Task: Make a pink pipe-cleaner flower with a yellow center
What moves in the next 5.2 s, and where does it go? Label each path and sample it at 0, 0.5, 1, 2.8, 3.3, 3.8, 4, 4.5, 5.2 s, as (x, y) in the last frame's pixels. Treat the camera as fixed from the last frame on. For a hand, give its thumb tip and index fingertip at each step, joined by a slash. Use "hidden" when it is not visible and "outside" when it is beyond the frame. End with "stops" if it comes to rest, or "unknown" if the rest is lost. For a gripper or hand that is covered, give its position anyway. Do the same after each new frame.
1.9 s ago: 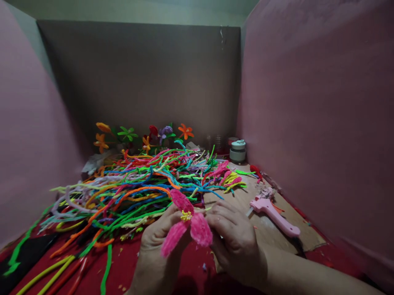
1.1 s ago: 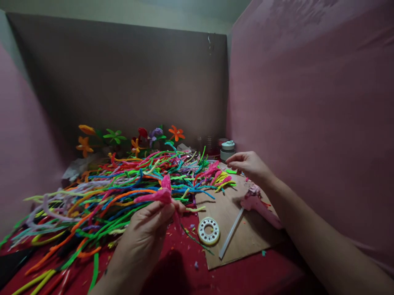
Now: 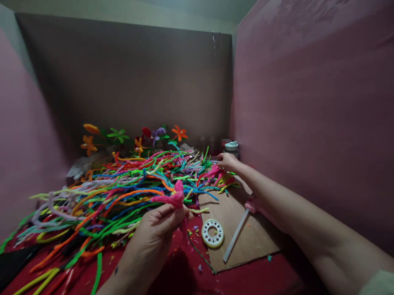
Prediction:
pink pipe-cleaner flower with yellow center: (175, 198) (175, 197) (176, 198) (173, 196) (174, 196) (179, 200) (185, 204) (184, 204) (162, 194)
pink pipe-cleaner petal: (215, 168) (218, 168) (216, 169) hidden (217, 166) (201, 199) (204, 205) (206, 202) (180, 189)
pink hot glue gun: (254, 206) (254, 206) (254, 206) (254, 206) (254, 206) (257, 206) (258, 205) (260, 205) (246, 170)
left hand: (187, 210)/(187, 211) (187, 209)/(187, 209) (187, 209)/(186, 209) (185, 207)/(186, 209) (185, 208)/(185, 209) (189, 214)/(193, 208) (195, 217)/(198, 216) (195, 219)/(193, 215) (177, 204)/(176, 201)

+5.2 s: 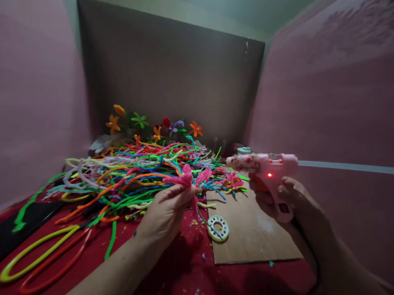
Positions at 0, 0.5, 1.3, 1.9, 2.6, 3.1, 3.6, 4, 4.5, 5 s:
pink pipe-cleaner flower with yellow center: (184, 179) (173, 172) (177, 174) (177, 174) (178, 174) (177, 174) (174, 171) (177, 172) (190, 182) (195, 187)
pink pipe-cleaner petal: (204, 176) (189, 169) (193, 171) (193, 172) (193, 172) (193, 173) (191, 168) (196, 170) (216, 183) (222, 193)
pink hot glue gun: (271, 170) (229, 176) (231, 181) (232, 182) (232, 183) (232, 183) (239, 187) (260, 207) hidden hidden
left hand: (197, 190)/(195, 188) (184, 181)/(181, 178) (189, 183)/(187, 182) (190, 183)/(188, 182) (190, 183)/(188, 185) (190, 184)/(188, 184) (186, 181)/(184, 178) (189, 184)/(187, 180) (201, 197)/(198, 194) (204, 204)/(204, 201)
right hand: (273, 187)/(269, 187) (226, 186)/(228, 201) (229, 192)/(230, 204) (229, 192)/(232, 205) (226, 193)/(229, 204) (227, 195)/(229, 205) (237, 202)/(232, 191) (263, 213)/(260, 197) (240, 202)/(235, 178) (230, 195)/(231, 190)

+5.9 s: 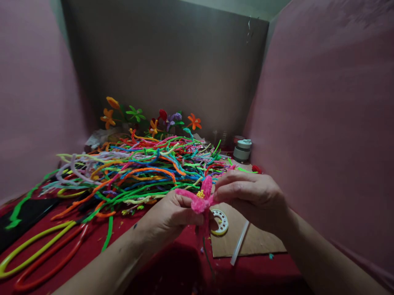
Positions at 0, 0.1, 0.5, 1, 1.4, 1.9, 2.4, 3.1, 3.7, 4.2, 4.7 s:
pink pipe-cleaner flower with yellow center: (201, 198) (201, 198) (204, 203) (215, 228) (213, 235) (214, 227) (216, 210) (207, 202) (211, 184) (204, 178) (194, 169)
pink pipe-cleaner petal: (215, 197) (214, 197) (220, 198) (233, 221) (231, 227) (234, 226) (233, 211) (225, 194) (227, 188) hidden hidden
left hand: (205, 222)/(213, 222) (207, 223)/(214, 221) (209, 222)/(209, 227) (222, 236)/(222, 243) (221, 246)/(213, 256) (219, 240)/(210, 249) (218, 223)/(213, 229) (208, 229)/(209, 237) (210, 217)/(210, 207) (199, 204)/(203, 210) (199, 194)/(197, 203)
right hand: (221, 198)/(215, 205) (221, 199)/(215, 206) (218, 205)/(219, 187) (218, 229)/(223, 227) (215, 242)/(215, 238) (218, 241)/(214, 237) (217, 222)/(218, 222) (211, 219)/(209, 223) (209, 204)/(209, 206) (199, 197)/(198, 199) (213, 181)/(212, 183)

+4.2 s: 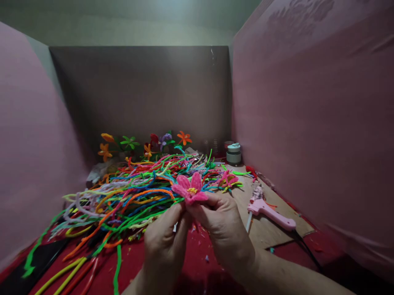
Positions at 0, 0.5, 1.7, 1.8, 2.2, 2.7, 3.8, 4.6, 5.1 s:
pink pipe-cleaner flower with yellow center: (191, 191) (183, 185) (171, 181) (173, 181) (176, 183) (178, 183) (181, 185) (188, 190) (183, 188)
pink pipe-cleaner petal: (228, 178) (228, 178) (228, 178) (228, 178) (228, 177) (233, 175) (213, 176) (210, 195) (206, 191)
left hand: (192, 215)/(196, 220) (190, 206)/(190, 214) (180, 198)/(179, 203) (181, 198)/(180, 202) (184, 198)/(182, 202) (184, 199)/(184, 205) (189, 200)/(189, 195) (196, 207)/(192, 204) (191, 204)/(187, 200)
right hand: (185, 208)/(186, 211) (198, 192)/(198, 194) (232, 172)/(228, 174) (233, 173)/(229, 174) (233, 177)/(230, 177) (236, 173)/(231, 175) (218, 176)/(214, 164) (239, 199)/(235, 189) (271, 211)/(263, 195)

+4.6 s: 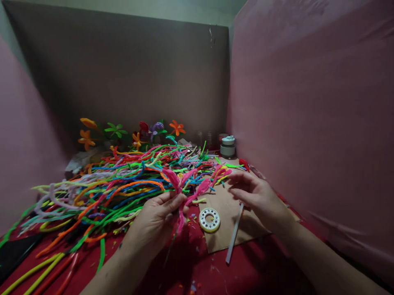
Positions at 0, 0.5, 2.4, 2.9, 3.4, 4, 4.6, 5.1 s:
pink pipe-cleaner flower with yellow center: (179, 182) (174, 180) (143, 171) (143, 171) (140, 170) (150, 171) (175, 180) (183, 184)
pink pipe-cleaner petal: (202, 188) (198, 183) (166, 169) (166, 169) (165, 166) (176, 169) (199, 190) (192, 180)
pink hot glue gun: (253, 198) (253, 197) (202, 174) (200, 175) (230, 186) (257, 198) hidden hidden
left hand: (187, 199)/(183, 196) (182, 196)/(178, 192) (155, 181)/(151, 179) (155, 182)/(151, 180) (152, 181)/(150, 179) (159, 185)/(156, 182) (182, 198)/(181, 196) (189, 205)/(188, 206)
right hand: (232, 191)/(229, 181) (261, 203)/(255, 187) (199, 186)/(189, 180) (198, 187)/(186, 178) (240, 197)/(231, 183) (263, 203)/(262, 200) (199, 195)/(197, 192) (196, 193)/(191, 197)

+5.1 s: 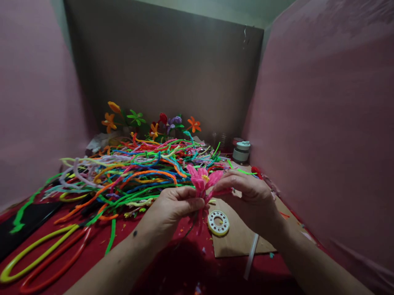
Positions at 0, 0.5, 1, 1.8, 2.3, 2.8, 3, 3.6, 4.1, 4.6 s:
pink pipe-cleaner flower with yellow center: (202, 180) (204, 182) (205, 183) (209, 191) (210, 197) (209, 180) (210, 171) (207, 176) stops
pink pipe-cleaner petal: (215, 178) (218, 182) (220, 183) (224, 184) (226, 191) (225, 179) (223, 170) hidden hidden hidden
left hand: (206, 202)/(206, 203) (207, 207)/(211, 201) (211, 212)/(216, 201) (210, 219)/(210, 219) (212, 218)/(204, 225) (205, 202)/(201, 190) (190, 184)/(180, 163) (202, 184)/(211, 181) (200, 187)/(207, 185) (202, 187)/(212, 185)
right hand: (217, 192)/(213, 195) (215, 191)/(213, 190) (214, 190)/(216, 191) (207, 207)/(206, 205) (210, 220)/(207, 229) (207, 192)/(204, 196) (205, 181)/(197, 181) (204, 191)/(191, 187) (204, 197)/(194, 194) (207, 200)/(201, 209)

